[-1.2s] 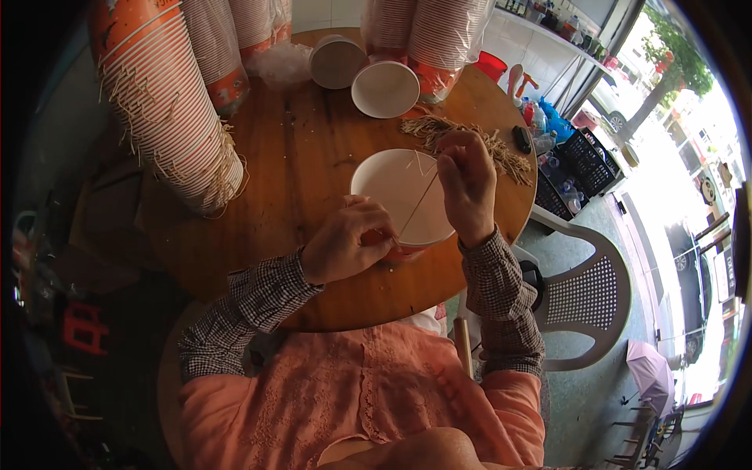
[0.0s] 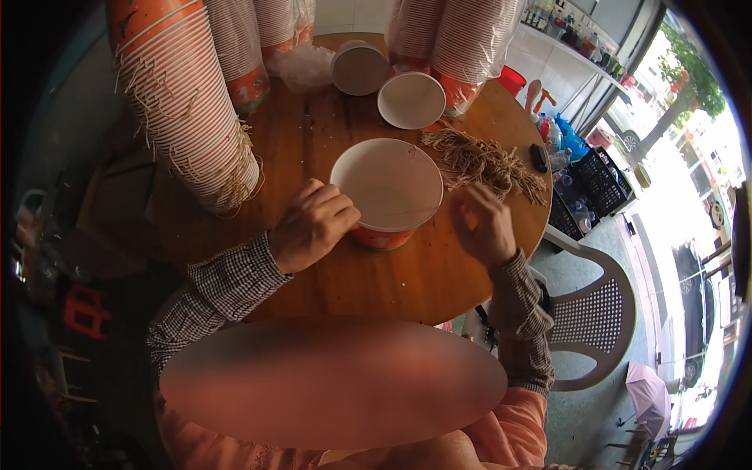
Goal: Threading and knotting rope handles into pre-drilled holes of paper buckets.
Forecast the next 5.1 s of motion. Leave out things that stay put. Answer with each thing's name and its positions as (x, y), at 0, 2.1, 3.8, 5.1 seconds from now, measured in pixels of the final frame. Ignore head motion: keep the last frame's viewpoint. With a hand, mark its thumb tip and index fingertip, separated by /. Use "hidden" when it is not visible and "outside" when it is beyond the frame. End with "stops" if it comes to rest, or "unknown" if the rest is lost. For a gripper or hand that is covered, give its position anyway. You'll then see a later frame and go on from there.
orange paper bucket: (385, 192) (394, 206) (164, 6) hidden
tan paper rope strand: (411, 211) (385, 247) hidden hidden
right hand: (456, 208)/(458, 202) (446, 193)/(444, 189) (431, 232)/(429, 222) (439, 117)/(448, 122)

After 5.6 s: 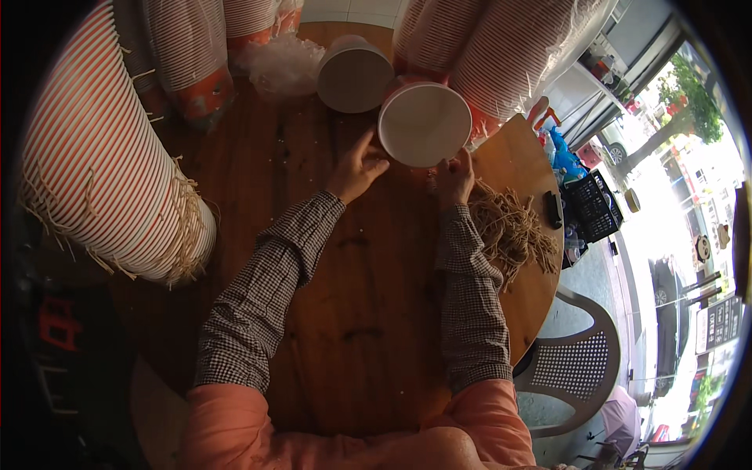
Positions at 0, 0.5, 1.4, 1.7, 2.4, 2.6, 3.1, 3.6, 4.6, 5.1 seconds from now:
orange paper bucket: (424, 123) (424, 139) (425, 145) (420, 142) (420, 153) (420, 154) (349, 229) (321, 224) stops
tan paper rope strand: hidden hidden hidden hidden hidden hidden hidden (474, 259) (400, 286) (422, 286)
left hand: (387, 161)/(376, 130) (383, 153)/(377, 143) (384, 155)/(374, 125) (379, 146)/(378, 120) (380, 150)/(364, 110) (374, 196)/(358, 125) (338, 263)/(337, 253) (370, 310)/(364, 308) (364, 307)/(359, 307) (362, 330)/(357, 329)
right hand: (443, 158)/(452, 151) (445, 160)/(452, 166) (454, 163)/(464, 149) (452, 163)/(465, 147) (466, 166)/(481, 149) (482, 170)/(490, 149) (459, 246)/(456, 236) (405, 278)/(405, 272) (440, 251)/(441, 250) (499, 223)/(500, 220)

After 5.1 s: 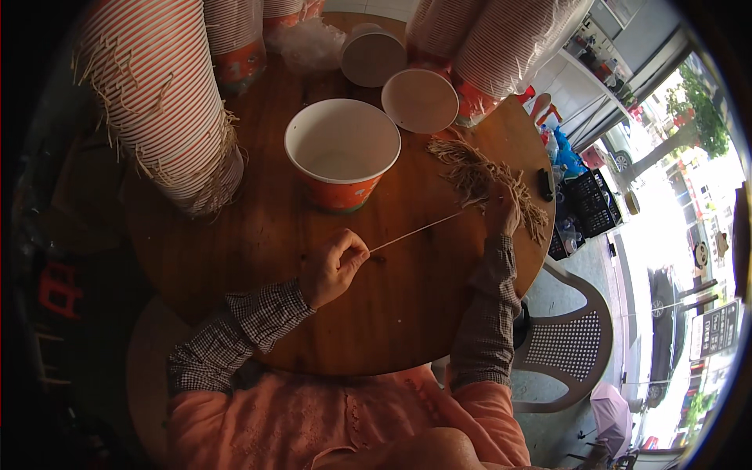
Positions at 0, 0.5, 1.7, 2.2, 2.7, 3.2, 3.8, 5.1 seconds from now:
tan paper rope strand: (423, 228) (428, 216) (406, 226) (431, 227) stops
left hand: (369, 253)/(364, 251) (354, 235)/(349, 231) (334, 219)/(337, 225) (344, 228)/(339, 231) (346, 232)/(342, 229) (345, 230)/(343, 226) (343, 231)/(345, 223) (326, 213)/(322, 193)
right hand: (494, 185)/(495, 184) (364, 242)/(363, 233) (494, 191)/(494, 193) (364, 234)/(366, 230) (367, 235)/(371, 231) (367, 236)/(371, 232) (367, 235)/(370, 232) (368, 218)/(372, 213)

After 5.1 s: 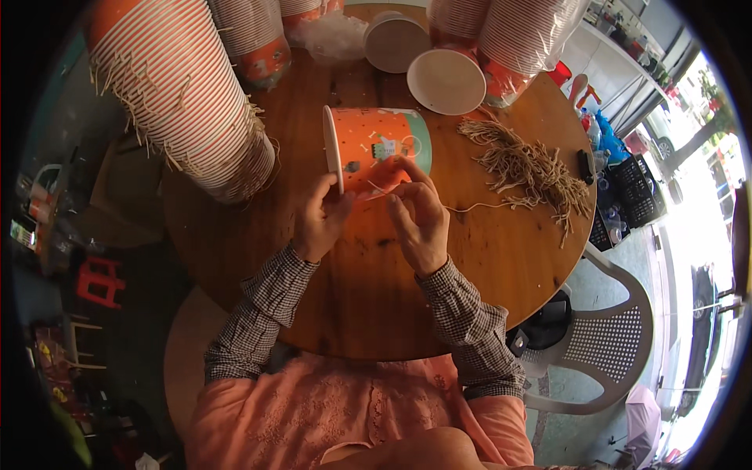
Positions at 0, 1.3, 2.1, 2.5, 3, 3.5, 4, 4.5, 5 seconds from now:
orange paper bucket: (376, 146) (362, 153) (371, 137) (412, 130) (378, 145) (368, 162) (374, 167) (377, 168) (370, 169)
tan paper rope strand: (456, 210) (445, 209) (431, 195) (459, 204) (472, 208) (419, 196) (427, 219) (435, 204) (400, 201)
left hand: (352, 196)/(347, 177) (370, 210)/(367, 191) (355, 186)/(354, 180) (418, 185)/(413, 181) (381, 150)/(380, 149) (406, 174)/(407, 171) (412, 183)/(411, 185) (411, 185)/(410, 186) (399, 174)/(395, 175)
right hand: (392, 199)/(396, 194) (381, 205)/(384, 197) (367, 213)/(366, 185) (375, 203)/(375, 188) (410, 189)/(413, 181) (438, 199)/(439, 194) (443, 181)/(443, 175) (436, 182)/(438, 180) (420, 200)/(420, 192)

